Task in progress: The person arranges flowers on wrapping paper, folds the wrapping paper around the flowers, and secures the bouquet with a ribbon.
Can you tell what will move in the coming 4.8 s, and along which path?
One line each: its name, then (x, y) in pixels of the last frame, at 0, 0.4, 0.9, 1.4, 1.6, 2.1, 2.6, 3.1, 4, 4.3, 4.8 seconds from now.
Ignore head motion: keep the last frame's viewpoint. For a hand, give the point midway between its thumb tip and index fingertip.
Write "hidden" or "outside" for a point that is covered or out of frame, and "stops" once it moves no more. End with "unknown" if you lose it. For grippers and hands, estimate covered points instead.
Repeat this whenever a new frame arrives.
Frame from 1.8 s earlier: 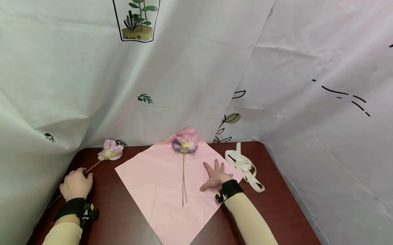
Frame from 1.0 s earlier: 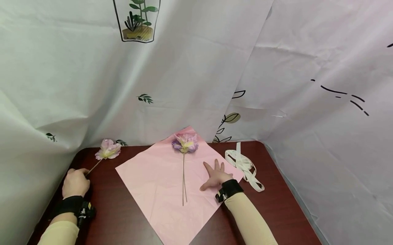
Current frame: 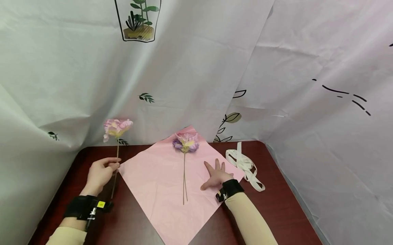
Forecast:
pale pink artificial flower: (118, 133) (143, 133) (167, 136) (173, 138) (174, 138) (167, 141) (178, 142) (174, 147) stops
left hand: (117, 164) (144, 164) (169, 167) (177, 166) (178, 165) (174, 162) (180, 164) (181, 167) (181, 171) (177, 167) (166, 211)

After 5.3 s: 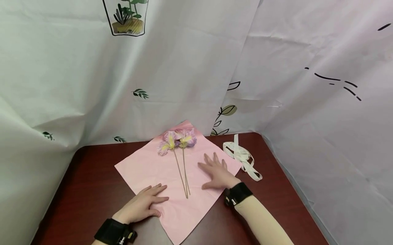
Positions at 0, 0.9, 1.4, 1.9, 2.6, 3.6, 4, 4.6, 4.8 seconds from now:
left hand: (166, 210) (159, 209) (150, 195) (147, 191) (148, 189) (148, 190) (152, 184) (189, 204) (188, 204)
right hand: (201, 178) (210, 195) (212, 193) (215, 197) (220, 197) (218, 193) (218, 191) (217, 190) (214, 186)

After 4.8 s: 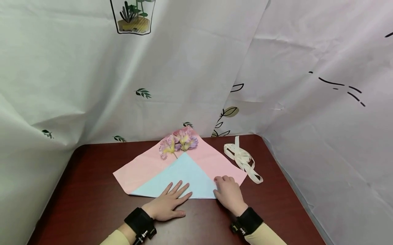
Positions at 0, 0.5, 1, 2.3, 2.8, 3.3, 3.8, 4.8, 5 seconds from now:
pink and blue wrapping paper: (181, 174) (181, 174) (181, 174) (171, 176) (170, 176) (170, 175) stops
left hand: (189, 206) (188, 207) (176, 205) (140, 211) (150, 209) (163, 203) (148, 200) (126, 181) (144, 183)
right hand: (215, 188) (183, 207) (200, 206) (203, 194) (194, 192) (191, 195) (187, 193) (176, 196) (177, 196)

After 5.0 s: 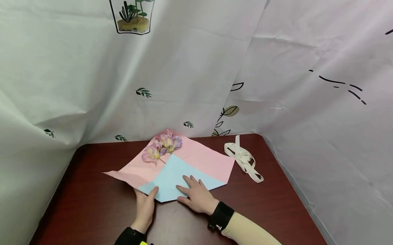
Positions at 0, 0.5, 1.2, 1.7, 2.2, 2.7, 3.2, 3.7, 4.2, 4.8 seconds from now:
pink and blue wrapping paper: (173, 173) (180, 171) stops
left hand: (144, 182) (154, 185) (169, 191) (163, 164) (162, 172) (169, 167) (172, 176) (159, 172) (157, 166) (157, 165)
right hand: (177, 195) (177, 194) (178, 191) (179, 200) (180, 199) (178, 196) (180, 200) (182, 203) (181, 203) (184, 197)

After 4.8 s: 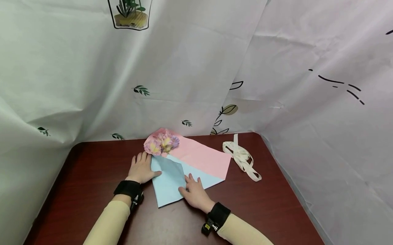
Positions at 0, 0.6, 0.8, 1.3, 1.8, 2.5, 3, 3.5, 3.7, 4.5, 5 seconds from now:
left hand: (154, 164) (156, 164) (157, 164) (157, 166) (160, 167) (165, 171) (181, 189) (184, 190) stops
right hand: (183, 196) (186, 190) (187, 189) (189, 179) (193, 176) (194, 175) (196, 173) (196, 170) (197, 170) (199, 170) (182, 190)

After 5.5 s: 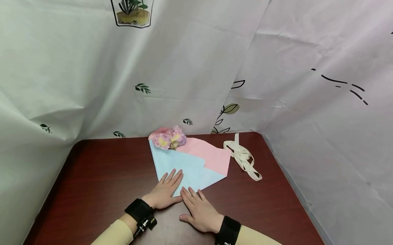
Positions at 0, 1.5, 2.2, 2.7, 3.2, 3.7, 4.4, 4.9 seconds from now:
left hand: (183, 188) (178, 183) (180, 191) (175, 191) (172, 192) stops
right hand: (180, 207) (185, 190) (185, 188) (185, 190) (184, 188) (186, 185) (185, 190) (184, 189)

